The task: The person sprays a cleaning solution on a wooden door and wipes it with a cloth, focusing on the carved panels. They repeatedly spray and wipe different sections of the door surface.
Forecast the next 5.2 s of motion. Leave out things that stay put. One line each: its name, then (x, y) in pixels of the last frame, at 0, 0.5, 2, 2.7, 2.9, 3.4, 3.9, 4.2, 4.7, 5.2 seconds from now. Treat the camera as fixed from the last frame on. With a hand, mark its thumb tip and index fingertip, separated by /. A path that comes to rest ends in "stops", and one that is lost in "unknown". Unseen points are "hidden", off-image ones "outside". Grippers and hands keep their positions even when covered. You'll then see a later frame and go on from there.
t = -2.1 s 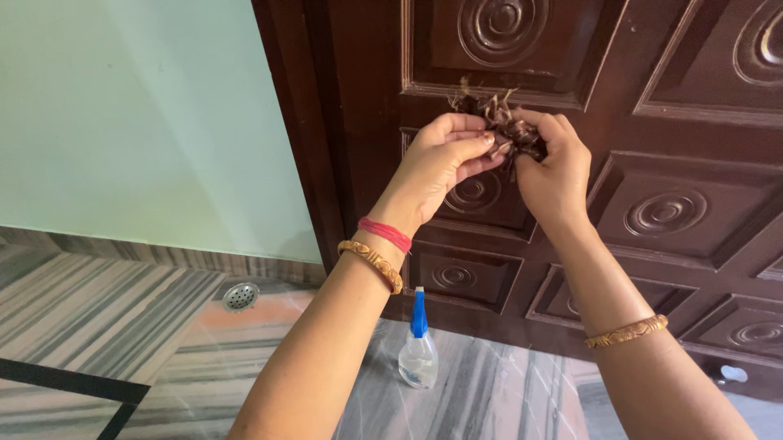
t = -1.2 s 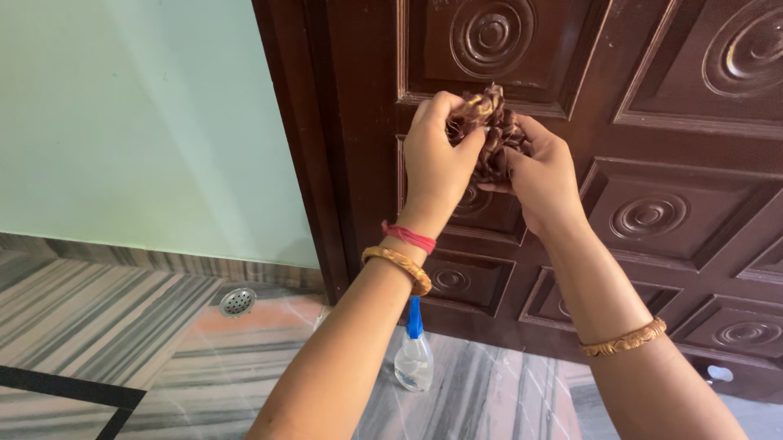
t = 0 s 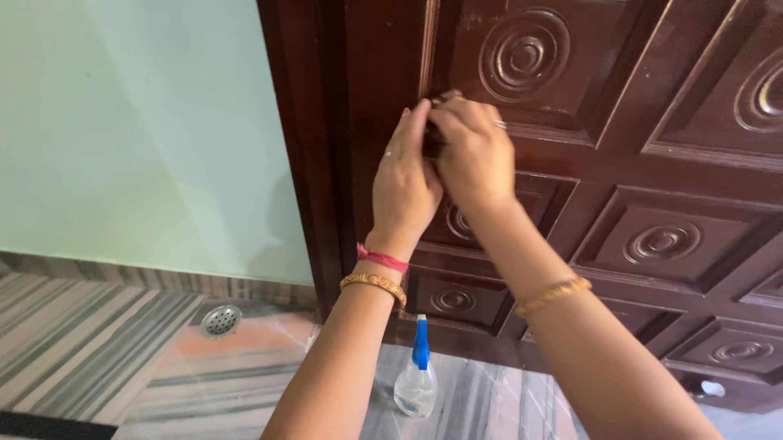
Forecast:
brown patterned cloth: (437, 122) (569, 150) (697, 149) outside outside (733, 72) outside (759, 79) outside (651, 122)
left hand: (420, 159)/(424, 103) (430, 154)/(429, 113) (589, 215)/(590, 140) stops
right hand: (454, 135)/(433, 111) (598, 166)/(572, 136) (724, 179)/(722, 146) outside outside (719, 133)/(727, 72) outside (719, 143)/(743, 82) outside (648, 168)/(649, 126)

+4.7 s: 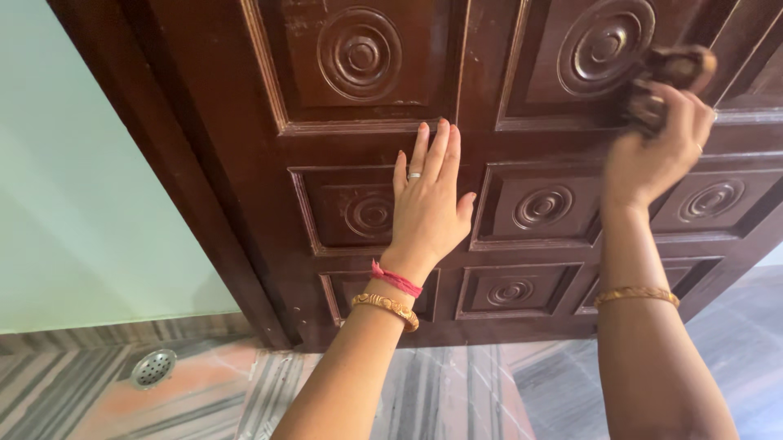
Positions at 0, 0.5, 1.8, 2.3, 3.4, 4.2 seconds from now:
brown patterned cloth: (663, 86) (502, 103) (623, 103) (497, 115) (554, 107) (525, 115)
right hand: (642, 136)/(648, 97) (512, 145)/(498, 107) (620, 148)/(628, 103) (511, 149)/(498, 124) (569, 139)/(559, 118) (532, 148)/(523, 117)

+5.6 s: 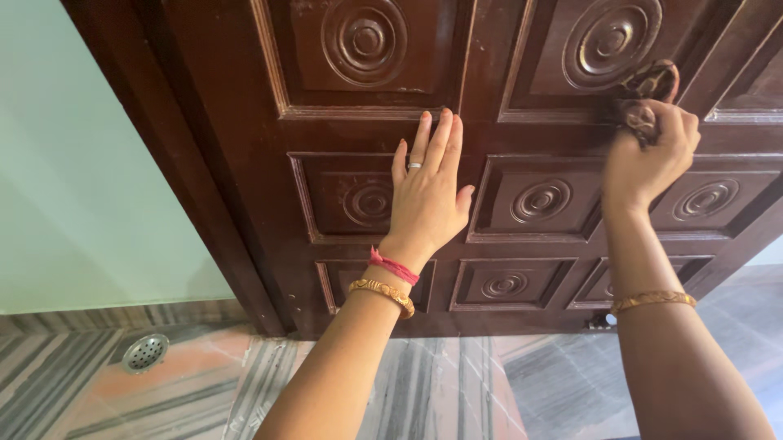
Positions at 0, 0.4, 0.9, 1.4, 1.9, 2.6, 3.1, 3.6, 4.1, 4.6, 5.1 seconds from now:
brown patterned cloth: (644, 98) (537, 104) (654, 98) (534, 105) (572, 106) (729, 126) (754, 136) (560, 123) (371, 127) (378, 132) (223, 144)
left hand: (468, 191)/(455, 116) (473, 192)/(458, 118) (471, 193)/(460, 117) (472, 191)/(459, 117) (475, 191)/(459, 115) (477, 188)/(458, 113) (481, 191)/(457, 114) (459, 179)/(454, 120) (374, 157)/(358, 118) (365, 165)/(376, 133) (223, 164)/(210, 138)
right hand: (637, 130)/(635, 115) (536, 136)/(536, 113) (644, 122)/(647, 109) (544, 142)/(538, 118) (552, 143)/(562, 111) (718, 163)/(722, 140) (706, 161)/(726, 143) (526, 148)/(543, 123) (380, 160)/(384, 115) (412, 135)/(402, 102) (414, 143)/(413, 107)

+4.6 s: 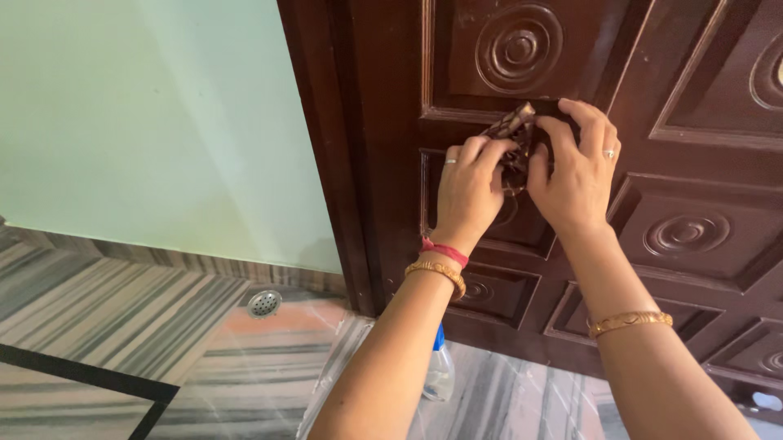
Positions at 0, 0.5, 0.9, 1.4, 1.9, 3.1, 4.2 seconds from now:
brown patterned cloth: (514, 144) (375, 140) (400, 254) (413, 149) (425, 222) (513, 180) (544, 183)
left hand: (494, 172)/(512, 144) (370, 156)/(368, 133) (390, 259)/(388, 243) (418, 157)/(405, 143) (421, 229)/(417, 213) (429, 173)/(414, 165) (426, 185)/(412, 176)
right hand: (546, 150)/(544, 119) (543, 158)/(552, 124) (542, 157)/(557, 118) (539, 156)/(554, 117) (541, 159)/(554, 125) (535, 203)/(512, 181) (549, 211)/(543, 187)

